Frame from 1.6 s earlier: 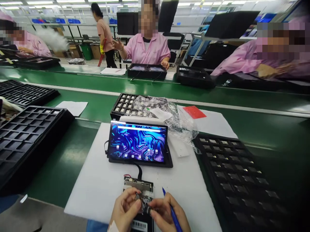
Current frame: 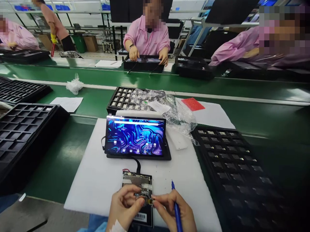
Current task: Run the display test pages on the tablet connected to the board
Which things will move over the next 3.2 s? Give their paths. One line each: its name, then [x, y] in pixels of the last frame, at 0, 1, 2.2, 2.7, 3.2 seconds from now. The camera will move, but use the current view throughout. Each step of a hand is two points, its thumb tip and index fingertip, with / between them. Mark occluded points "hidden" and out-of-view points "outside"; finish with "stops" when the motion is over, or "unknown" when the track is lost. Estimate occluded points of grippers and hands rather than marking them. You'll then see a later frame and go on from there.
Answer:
small circuit module: [146, 199] [147, 202] [147, 209] [147, 209] [156, 209]
blue pen: [177, 209] [177, 212] [177, 212] [174, 211] [184, 210]
left hand: [146, 198]/[140, 193] [149, 202]/[145, 203] [149, 211]/[144, 207] [150, 213]/[147, 212] outside/[160, 222]
right hand: [155, 199]/[167, 212] [153, 202]/[168, 211] [156, 213]/[158, 203] [153, 215]/[154, 204] [161, 206]/[165, 205]

